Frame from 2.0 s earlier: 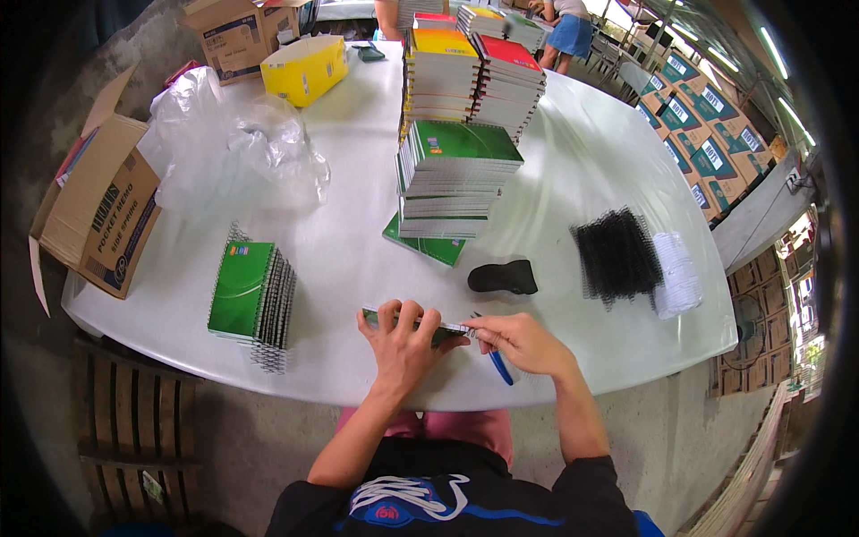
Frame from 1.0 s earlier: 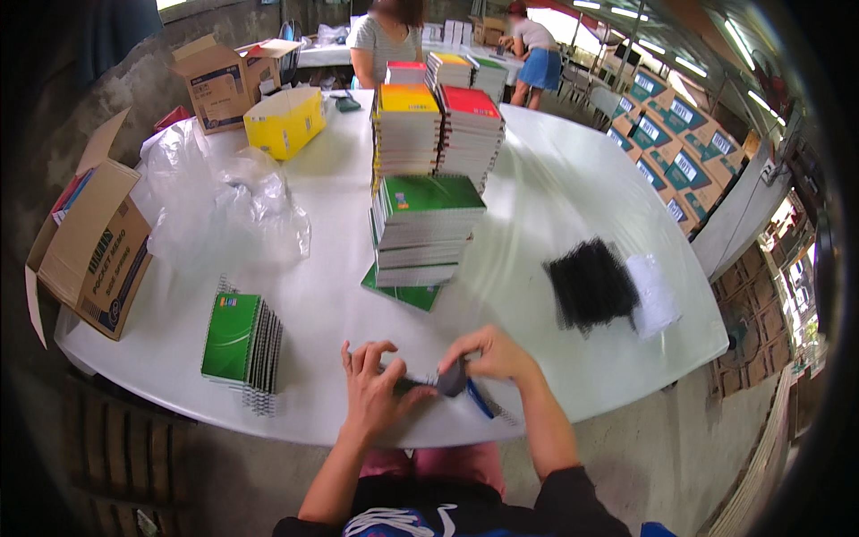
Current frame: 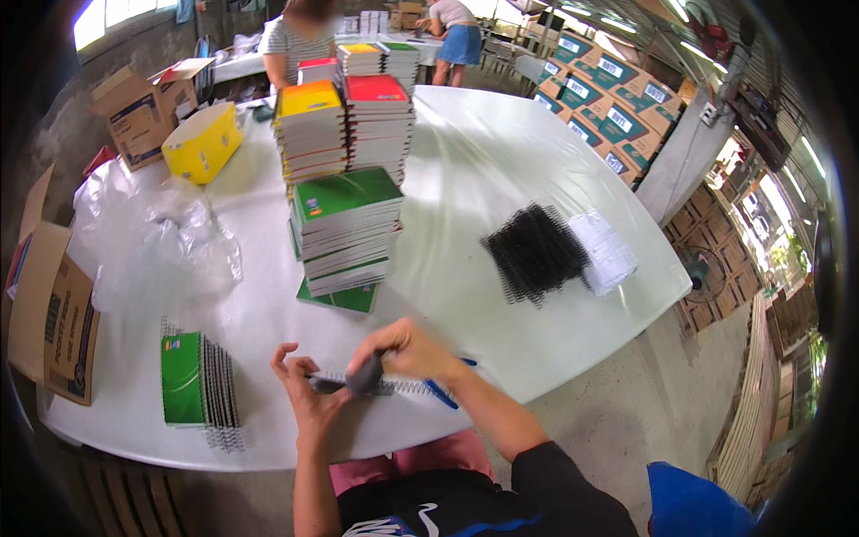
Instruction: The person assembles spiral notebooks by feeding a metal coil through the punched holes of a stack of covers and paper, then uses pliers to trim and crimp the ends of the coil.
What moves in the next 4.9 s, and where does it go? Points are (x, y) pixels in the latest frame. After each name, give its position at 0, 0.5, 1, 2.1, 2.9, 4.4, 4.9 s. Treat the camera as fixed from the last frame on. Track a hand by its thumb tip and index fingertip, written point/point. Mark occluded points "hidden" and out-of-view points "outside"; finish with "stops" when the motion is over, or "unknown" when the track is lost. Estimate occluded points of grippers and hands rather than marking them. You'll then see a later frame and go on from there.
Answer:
blue-handled pliers: (443, 385) (443, 385) (443, 385) (355, 380) (411, 379) stops
black rubber pad: (366, 373) (327, 384) (452, 296) (452, 310) stops
green notebook: (346, 387) (347, 384) (358, 374) (320, 357) (259, 370) (179, 380) (179, 380)
green notebook: (346, 193) (346, 193) (346, 193) (346, 193) (346, 193) (370, 185) (365, 389)
black spiral coil: (389, 387) (377, 389) (366, 352) (329, 339) (237, 349) (158, 374) (158, 374)
left hand: (368, 383)/(309, 356) (372, 390)/(307, 357) (326, 369)/(315, 361) (322, 361)/(261, 341) (223, 403)/(173, 399) (165, 427)/(133, 422) (360, 388)/(363, 376)
right hand: (373, 371)/(354, 363) (340, 373)/(322, 366) (466, 315)/(467, 282) (357, 405)/(347, 369) (336, 377)/(333, 333) (405, 182)/(426, 171) (395, 382)/(394, 369)

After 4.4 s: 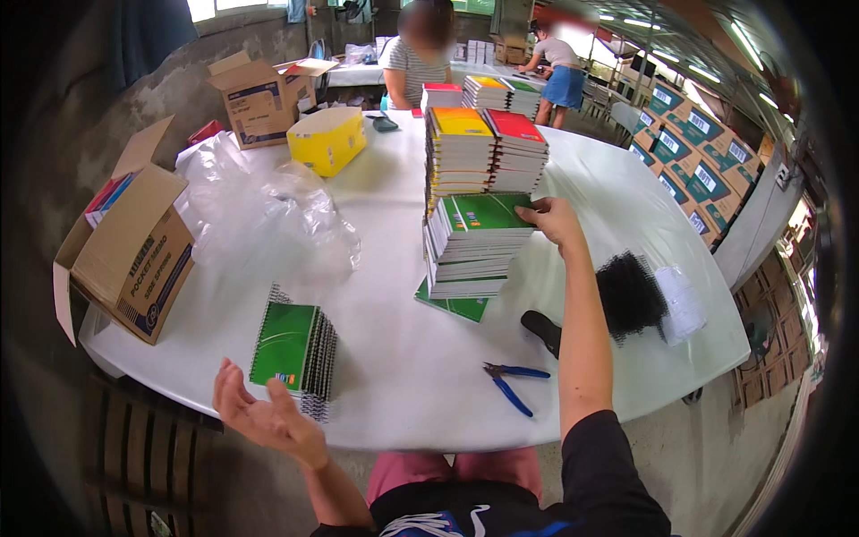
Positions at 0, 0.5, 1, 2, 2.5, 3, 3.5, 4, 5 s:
black rubber pad: (542, 330) (542, 330) (542, 330) (542, 330) (542, 330) (542, 330) (537, 324) (481, 378) (446, 400)
green notebook: (487, 212) (452, 393) (442, 397) (434, 389) (433, 391) (431, 390) (437, 393) (429, 399) (418, 394)
black spiral coil: hidden hidden (583, 285) (505, 375) (506, 382) (491, 389) (516, 398) (506, 417) (475, 405)
left hand: (270, 384)/(233, 372) (451, 389)/(458, 378) (483, 396)/(452, 389) (478, 388)/(454, 384) (477, 392)/(455, 387) (471, 394)/(449, 385) (473, 402)/(441, 389) (462, 405)/(434, 392) (450, 399)/(402, 366)
right hand: (520, 214)/(537, 208) (484, 389)/(487, 376) (581, 295)/(585, 287) (494, 383)/(489, 370) (492, 391)/(487, 380) (482, 396)/(477, 380) (542, 342)/(537, 320) (495, 389)/(477, 380) (458, 384)/(441, 375)

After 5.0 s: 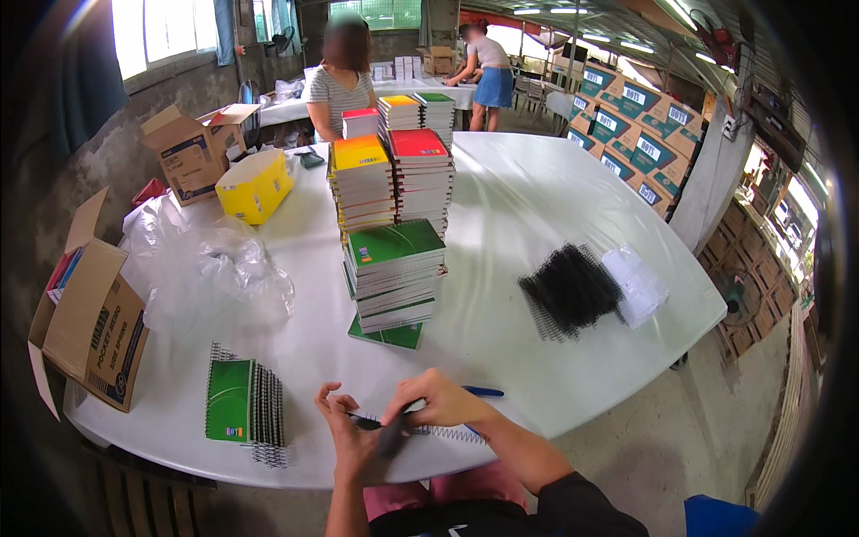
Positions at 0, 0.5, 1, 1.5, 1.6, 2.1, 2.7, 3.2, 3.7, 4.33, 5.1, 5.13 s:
blue-handled pliers: (479, 392) (479, 392) (479, 392) (441, 404) (420, 410) (400, 418) (452, 402) stops
black rubber pad: (395, 431) (371, 401) (468, 330) (474, 341) stops
green notebook: (376, 426) (382, 422) (399, 415) (358, 376) (360, 377) (370, 380) (338, 381) (229, 402) (215, 386) (234, 394) (228, 399) (228, 399)
green notebook: (395, 243) (395, 243) (395, 243) (395, 243) (395, 243) (395, 243) (395, 243) (395, 243) (395, 243) (395, 243) (383, 347) (384, 371)
black spiral coil: (429, 431) (410, 425) (402, 400) (369, 364) (369, 366) (377, 371) (330, 361) (201, 377) (242, 381) (256, 400) (251, 406) (251, 406)
left hand: (406, 428)/(351, 402) (408, 434)/(349, 398) (368, 406)/(351, 399) (373, 379)/(312, 358) (372, 380)/(314, 361) (375, 385)/(310, 378) (303, 397)/(248, 385) (203, 442)/(179, 433) (159, 408)/(139, 399) (212, 416)/(208, 403) (373, 422)/(346, 396) (389, 413)/(364, 385)
right hand: (408, 413)/(388, 406) (379, 406)/(362, 398) (480, 348)/(473, 319) (447, 425)/(443, 393) (429, 429)/(422, 396) (408, 434)/(395, 401) (449, 417)/(449, 389) (283, 354)/(262, 329) (216, 378)/(198, 331) (243, 356)/(258, 329) (400, 363)/(421, 332) (393, 393)/(410, 363)

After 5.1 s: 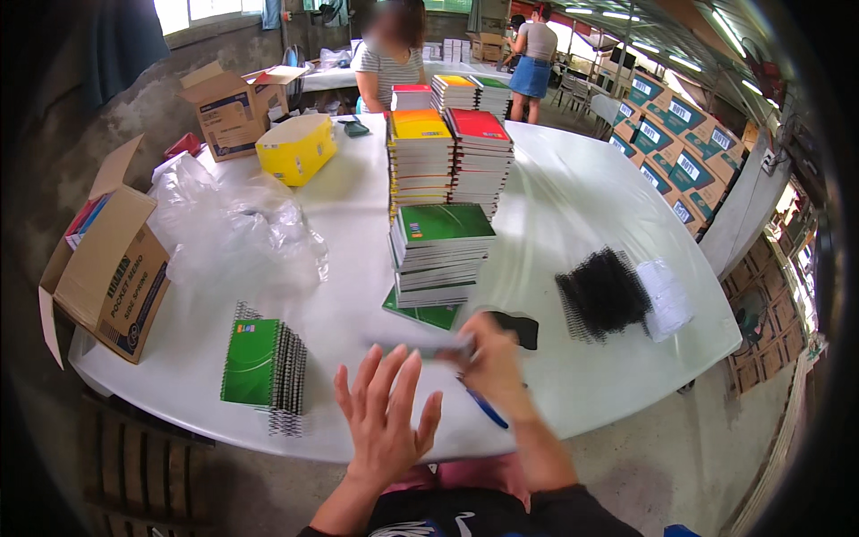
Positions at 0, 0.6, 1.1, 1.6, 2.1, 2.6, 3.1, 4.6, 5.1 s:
black rubber pad: (514, 329) (514, 329) (514, 329) (514, 329) (514, 329) (514, 329) (514, 329) (473, 387) (452, 406)
green notebook: (423, 348) (408, 386) (404, 385) (402, 386) (403, 387) (405, 388) (405, 390) (413, 397) (410, 396)
black spiral coil: hidden hidden hidden hidden hidden (561, 325) (478, 379) (500, 417) (476, 408)
left hand: (426, 392)/(407, 360) (455, 391)/(426, 380) (451, 388)/(427, 379) (448, 389)/(427, 377) (449, 392)/(430, 379) (449, 392)/(431, 379) (451, 391)/(428, 377) (447, 409)/(415, 392) (436, 406)/(399, 389)
right hand: (430, 371)/(452, 343) (572, 297)/(577, 284) (558, 287)/(557, 270) (606, 283)/(613, 272) (598, 299)/(599, 282) (582, 314)/(582, 294) (466, 382)/(458, 369) (476, 391)/(461, 385) (459, 377)/(444, 370)

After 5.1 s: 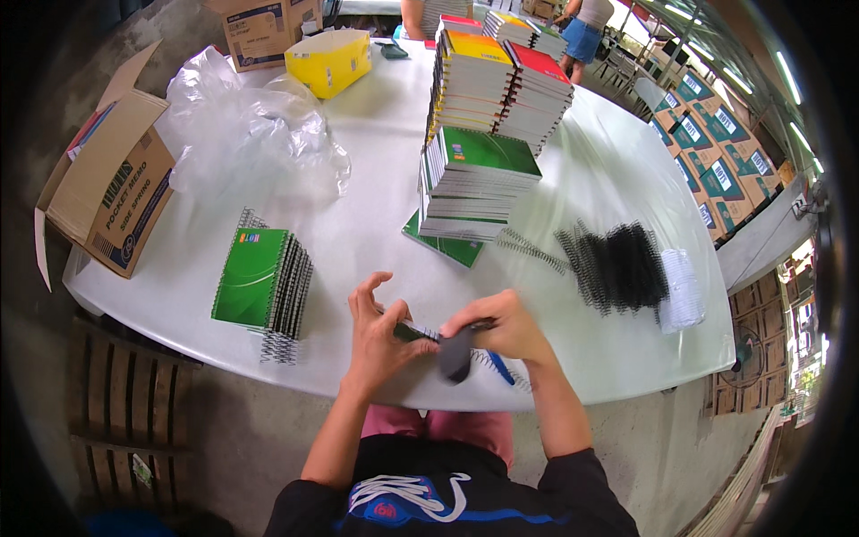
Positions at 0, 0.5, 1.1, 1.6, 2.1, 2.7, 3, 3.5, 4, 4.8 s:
blue-handled pliers: (499, 365) (499, 365) (499, 365) (507, 340) (466, 356) (451, 368) (499, 336) (511, 348) stops
black rubber pad: (458, 352) (442, 297) (499, 269) (529, 278) stops
green notebook: (413, 334) (436, 331) (433, 329) (432, 311) (416, 302) (406, 295) (406, 310) (251, 259) (263, 275) (248, 274)
green notebook: (490, 150) (490, 150) (490, 150) (490, 150) (490, 150) (490, 150) (490, 150) (490, 150) (490, 150) (449, 283)
black spiral coil: (481, 357) (445, 325) (437, 318) (446, 300) (434, 300) (431, 292) (405, 296) (210, 247) (229, 266) (225, 264)
left hand: (439, 349)/(402, 325) (444, 341)/(388, 296) (420, 319)/(387, 299) (427, 323)/(405, 318) (430, 327)/(409, 322) (425, 326)/(406, 326) (358, 323)/(322, 315) (211, 298)/(197, 284) (224, 301)/(224, 287) (458, 323)/(458, 284)
right hand: (468, 321)/(453, 310) (457, 301)/(445, 296) (519, 282)/(514, 262) (503, 358)/(518, 329) (464, 377)/(460, 343) (468, 373)/(451, 352) (484, 346)/(495, 315) (281, 243)/(284, 236) (489, 151)/(517, 133) (474, 294)/(498, 283)

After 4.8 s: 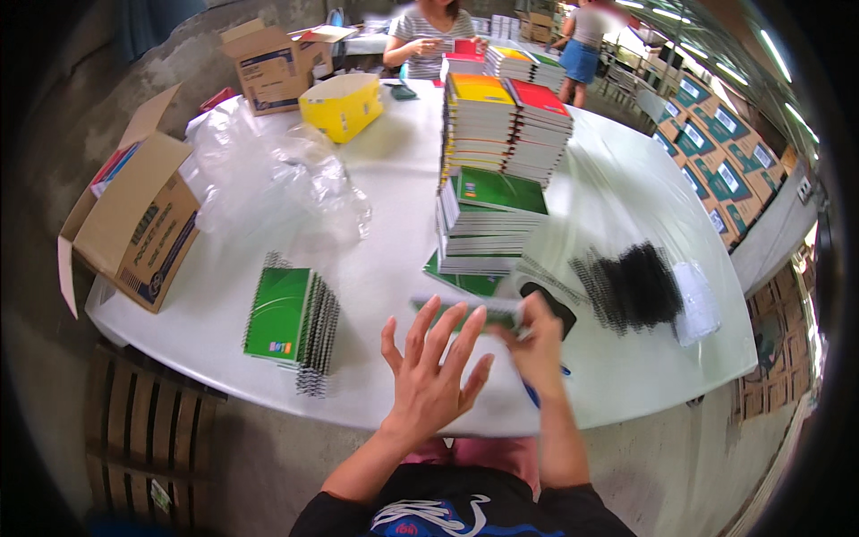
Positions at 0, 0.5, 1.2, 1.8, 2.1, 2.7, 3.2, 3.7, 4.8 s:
black rubber pad: (553, 306) (553, 306) (553, 306) (553, 306) (553, 306) (553, 306) (553, 306) (514, 341) (466, 337)
green notebook: (468, 315) (455, 359) (453, 360) (454, 356) (454, 357) (452, 356) (451, 359) (455, 361) (446, 366)
black spiral coil: hidden hidden (581, 263) (529, 362) (526, 368) (516, 368) (525, 378) (516, 383) (476, 371)
black spiral coil: (554, 279) (537, 262) (572, 294) stops
left hand: (477, 353)/(475, 316) (500, 367)/(472, 351) (496, 367)/(471, 357) (497, 364)/(472, 349) (497, 365)/(470, 350) (497, 366)/(471, 350) (490, 370)/(461, 351) (491, 375)/(459, 353) (468, 376)/(414, 328)
right hand: (493, 325)/(514, 313) (541, 266)/(540, 257) (588, 272)/(584, 253) (519, 366)/(512, 353) (518, 371)/(508, 360) (517, 369)/(507, 360) (533, 335)/(527, 311) (511, 355)/(506, 348) (475, 339)/(461, 326)

